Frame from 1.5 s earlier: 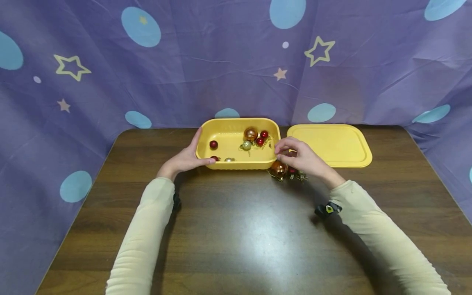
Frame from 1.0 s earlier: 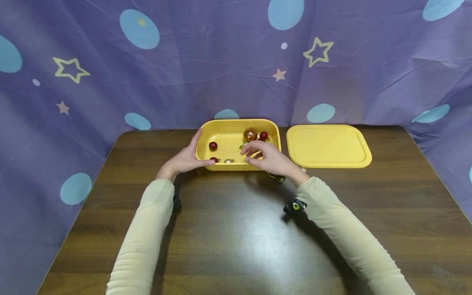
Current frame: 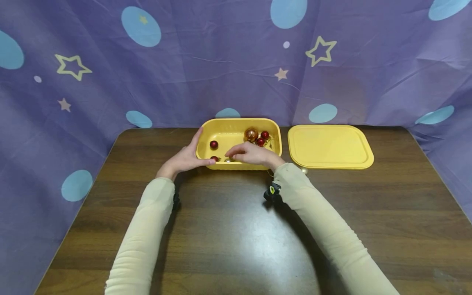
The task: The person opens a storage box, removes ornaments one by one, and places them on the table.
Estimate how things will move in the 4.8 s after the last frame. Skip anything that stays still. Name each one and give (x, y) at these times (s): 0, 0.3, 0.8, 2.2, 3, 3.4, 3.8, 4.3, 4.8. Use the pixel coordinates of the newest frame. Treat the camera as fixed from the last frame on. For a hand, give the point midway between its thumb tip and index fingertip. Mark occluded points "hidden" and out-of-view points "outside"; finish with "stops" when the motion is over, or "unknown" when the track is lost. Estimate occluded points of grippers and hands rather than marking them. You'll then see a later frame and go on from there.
small shiny gold ball ornament: (229, 161) hidden hidden (231, 158) (248, 143) (260, 144) (274, 147) (294, 153) (302, 165)
right hand: (224, 157) (224, 159) (223, 160) (227, 158) (243, 144) (257, 145) (271, 147) (291, 154) (299, 164)

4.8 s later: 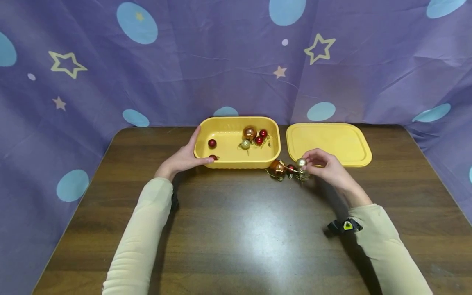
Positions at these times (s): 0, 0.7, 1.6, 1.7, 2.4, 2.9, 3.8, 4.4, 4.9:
small shiny gold ball ornament: (301, 163) (313, 169) stops
right hand: (297, 163) (308, 168) (307, 169) (307, 169) (310, 171) (304, 170) stops

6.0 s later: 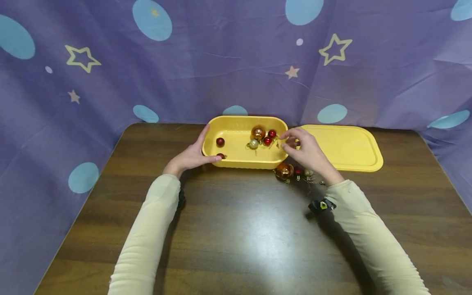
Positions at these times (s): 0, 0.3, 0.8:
right hand: (276, 143) (261, 141) (250, 133)

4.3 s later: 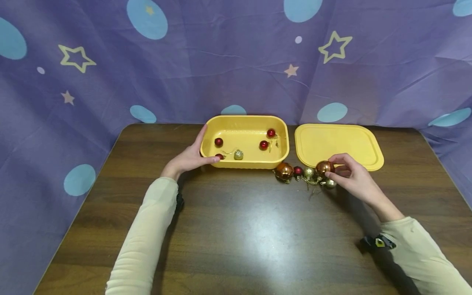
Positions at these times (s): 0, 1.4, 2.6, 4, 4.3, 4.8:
right hand: (323, 168) (329, 156) (278, 153) (252, 139) (248, 142) (248, 145)

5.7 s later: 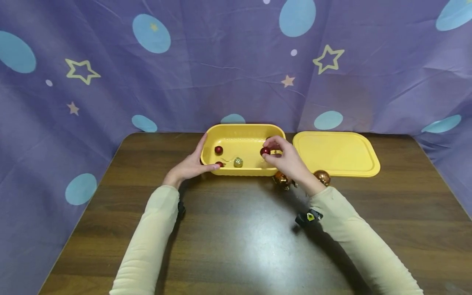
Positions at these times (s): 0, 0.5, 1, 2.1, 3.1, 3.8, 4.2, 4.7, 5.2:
small red ball ornament: (265, 152) (283, 159) (301, 168) (325, 190) (327, 193) stops
right hand: (259, 151) (277, 158) (296, 167) (322, 193) (325, 194) (328, 186) (319, 172) (292, 162) (257, 166)

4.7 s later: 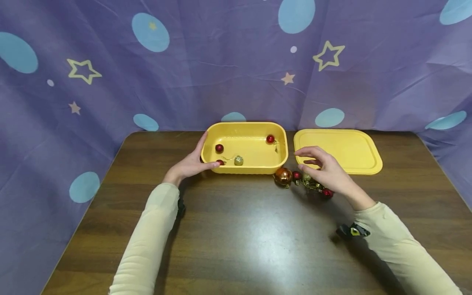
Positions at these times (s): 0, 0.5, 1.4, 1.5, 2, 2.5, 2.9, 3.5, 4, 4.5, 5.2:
small textured gold ball ornament: (238, 161) (238, 161) (238, 161) (238, 161) (239, 161) (238, 158) (246, 158) (278, 174) (301, 184) (313, 187) (315, 191)
right hand: (292, 160) (257, 164) (234, 155) (234, 157) (234, 162) (232, 158) (240, 157) (273, 172) (296, 182) (309, 186) (311, 191)

